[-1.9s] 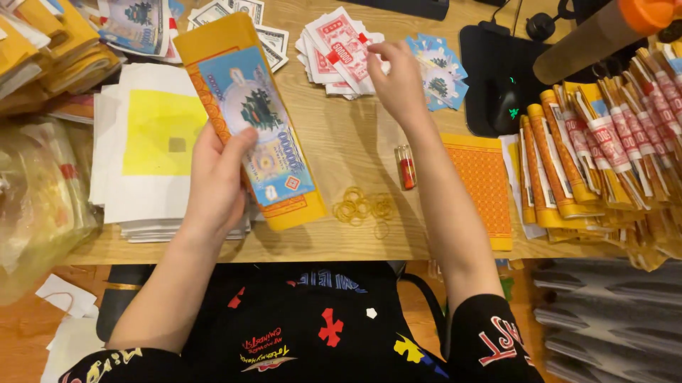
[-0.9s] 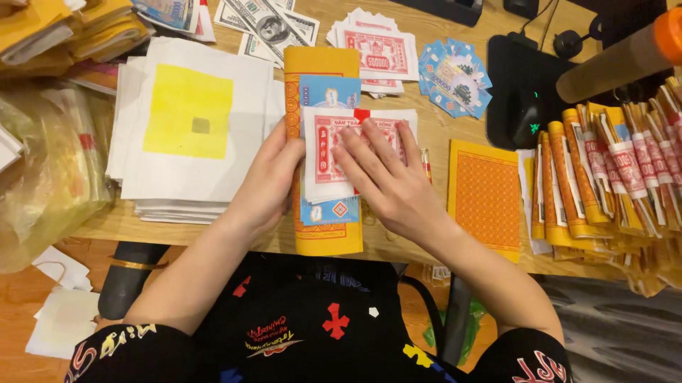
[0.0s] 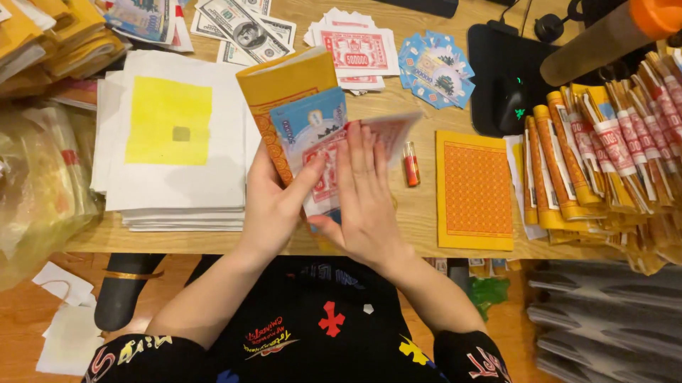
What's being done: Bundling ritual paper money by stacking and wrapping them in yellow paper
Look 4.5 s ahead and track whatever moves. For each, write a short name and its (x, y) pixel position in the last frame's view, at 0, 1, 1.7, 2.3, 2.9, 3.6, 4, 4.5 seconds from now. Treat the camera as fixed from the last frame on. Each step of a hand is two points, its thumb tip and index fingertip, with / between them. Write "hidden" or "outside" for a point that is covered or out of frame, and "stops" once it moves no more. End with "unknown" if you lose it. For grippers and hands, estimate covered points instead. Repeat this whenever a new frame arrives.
folded yellow paper bundle with blue note: (304, 133) (330, 160) (334, 190) (344, 195) (341, 203) (360, 173) (340, 137) (410, 169)
red and white ritual notes with red tape: (352, 162) (336, 196) (343, 195) (348, 203) (348, 214) (360, 206) (371, 179) (380, 187)
left hand: (319, 161)/(302, 123) (323, 183)/(322, 139) (326, 159)/(329, 184) (339, 167)/(344, 180) (332, 173)/(342, 183) (345, 184)/(326, 148) (373, 184)/(363, 182) (258, 152)/(284, 159)
right hand: (308, 222)/(341, 144) (339, 186)/(359, 166) (380, 204)/(381, 197) (372, 171)/(363, 174) (377, 192)/(369, 199) (351, 189)/(362, 165) (361, 167)/(368, 166) (387, 164)/(408, 145)

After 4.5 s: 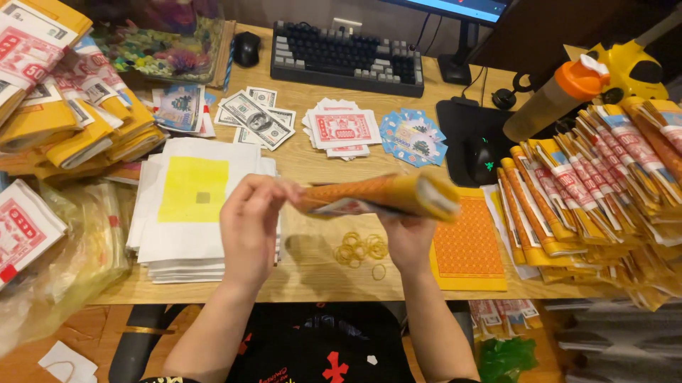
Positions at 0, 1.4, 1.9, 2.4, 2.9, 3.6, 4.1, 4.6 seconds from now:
folded yellow paper bundle with blue note: (378, 198) (418, 158) (577, 157) outside hidden hidden hidden hidden
red and white ritual notes with red tape: (352, 207) (420, 178) hidden hidden hidden hidden hidden hidden
white paper sheets with yellow square: (195, 196) (195, 196) (195, 196) (195, 196) (205, 191) (218, 182) (312, 240) (376, 214)
yellow paper with orange pattern: (468, 239) (468, 239) (468, 239) (468, 239) (462, 232) (508, 217) (369, 207) (413, 156)
left hand: (263, 190)/(282, 196) (315, 208)/(317, 181) (265, 197)/(271, 181) (161, 192)/(160, 214) (191, 193)/(158, 195) (197, 197)/(202, 176) (333, 197)/(332, 172) (386, 255)/(413, 243)
right hand: (369, 204)/(383, 187) (437, 203)/(437, 192) unknown

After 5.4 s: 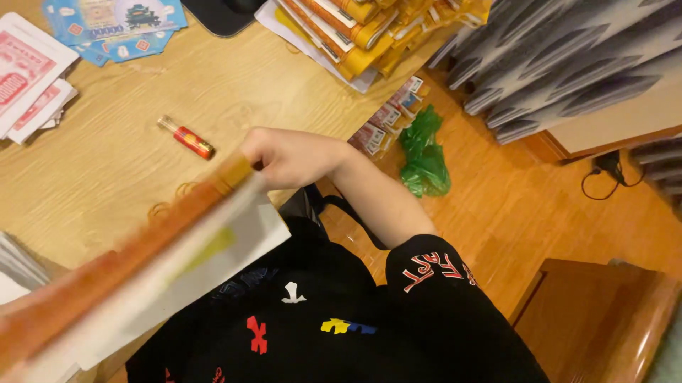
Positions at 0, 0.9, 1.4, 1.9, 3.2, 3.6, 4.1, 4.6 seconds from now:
yellow paper with orange pattern: (128, 266) (78, 253) (91, 226) (129, 193) (35, 188) outside (13, 244) (38, 246)
imitation hundred-dollar notes: outside outside outside outside (54, 190) (21, 199) (18, 244) (42, 245)
blue ritual banknote: (123, 18) (123, 18) (123, 18) (123, 18) (123, 18) (123, 18) (104, 21) (123, 16)
left hand: (101, 270)/(151, 245) (93, 236)/(82, 206) outside outside (8, 201)/(12, 199) (4, 219)/outside (21, 253)/(8, 221) (35, 248)/(38, 217)
right hand: (234, 196)/(227, 200) (24, 236)/(60, 168) (105, 186)/(103, 186) (138, 164)/(138, 158) (104, 134)/(83, 111) (33, 164)/(28, 114) (75, 23)/(73, 2) (98, 53)/outside

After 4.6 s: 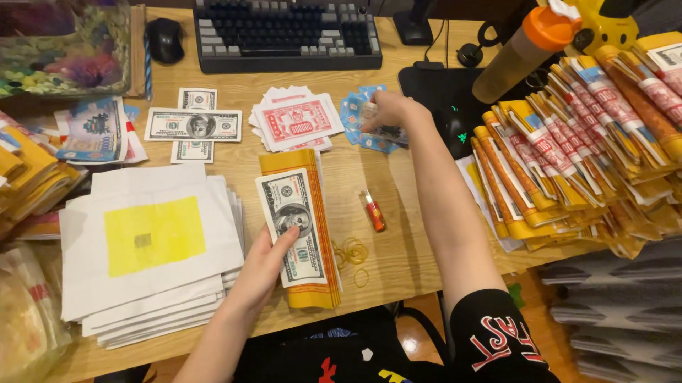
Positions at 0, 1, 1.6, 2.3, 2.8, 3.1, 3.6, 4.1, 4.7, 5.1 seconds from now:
yellow paper with orange pattern: (300, 229) (303, 230) (278, 215) (257, 242) (246, 242) (244, 242) (261, 240) (280, 242) (262, 234) (289, 232)
imitation hundred-dollar notes: (291, 227) (289, 226) (277, 232) (249, 241) (237, 242) (233, 240) (260, 237) (279, 241) (265, 235) (287, 241)
blue ritual banknote: (377, 119) (338, 223) (315, 210) (273, 200) (259, 202) (254, 201) (280, 190) hidden hidden hidden
red and white ritual notes: (297, 119) (297, 119) (297, 119) (290, 122) (289, 111) (297, 79) (298, 110) (320, 227) (288, 222) (306, 256)
left hand: (293, 228)/(296, 209) (296, 226)/(296, 210) (295, 238)/(288, 218) (235, 238)/(239, 216) (226, 235)/(232, 219) (224, 236)/(229, 217) (245, 232)/(248, 207) (263, 226)/(267, 207) (254, 226)/(243, 209) (287, 249)/(276, 217)
right hand: (359, 133)/(372, 105) (331, 187)/(318, 176) (300, 244)/(312, 202) (303, 140)/(291, 122) (304, 123)/(286, 109) (317, 83)/(320, 92) (310, 108)/(305, 116) (319, 223)/(303, 217) (306, 230)/(294, 211) (306, 249)/(312, 228)

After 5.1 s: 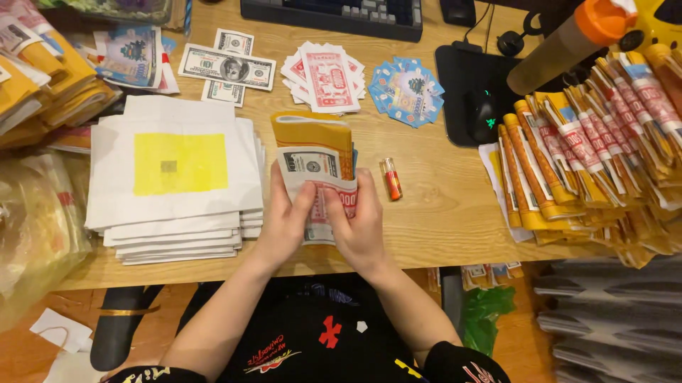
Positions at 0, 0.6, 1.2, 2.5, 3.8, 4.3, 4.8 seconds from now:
yellow paper with orange pattern: (315, 170) (341, 175) (280, 184) (331, 223) (343, 138) (393, 176) (350, 132)
imitation hundred-dollar notes: (312, 179) (338, 182) (275, 184) (325, 224) (334, 143) (340, 141) (345, 139)
red and white ritual notes: (325, 200) (345, 202) (284, 187) (336, 235) hidden hidden (360, 150)
left hand: (313, 184)/(303, 156) (332, 194)/(325, 168) (262, 155)/(280, 157) (325, 202)/(336, 199) (380, 186)/(368, 186) (260, 174)/(295, 181) (339, 121)/(349, 112)
right hand: (329, 189)/(338, 169) (340, 191)/(354, 171) (347, 207)/(345, 185) (352, 201)/(342, 202) (370, 166)/(371, 166) (398, 183)/(403, 164) (376, 146)/(367, 138)

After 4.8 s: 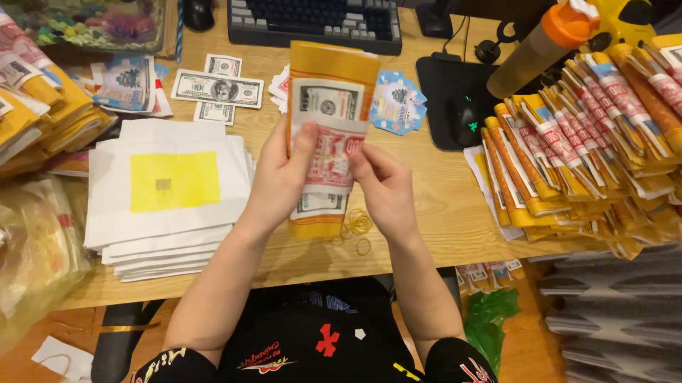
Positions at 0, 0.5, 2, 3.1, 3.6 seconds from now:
yellow paper with orange pattern: (328, 140) (341, 160) hidden hidden hidden
imitation hundred-dollar notes: (324, 147) (343, 165) hidden hidden hidden
red and white ritual notes: (332, 154) (349, 169) hidden hidden hidden
small red lighter: (380, 183) (380, 183) (380, 183) (379, 183) (394, 175)
left hand: (314, 130)/(326, 121) (326, 165)/(338, 156) (212, 164)/(166, 112) (190, 187)/(187, 169) (197, 191)/(197, 175)
right hand: (354, 152)/(346, 146) (365, 149)/(361, 144) unknown

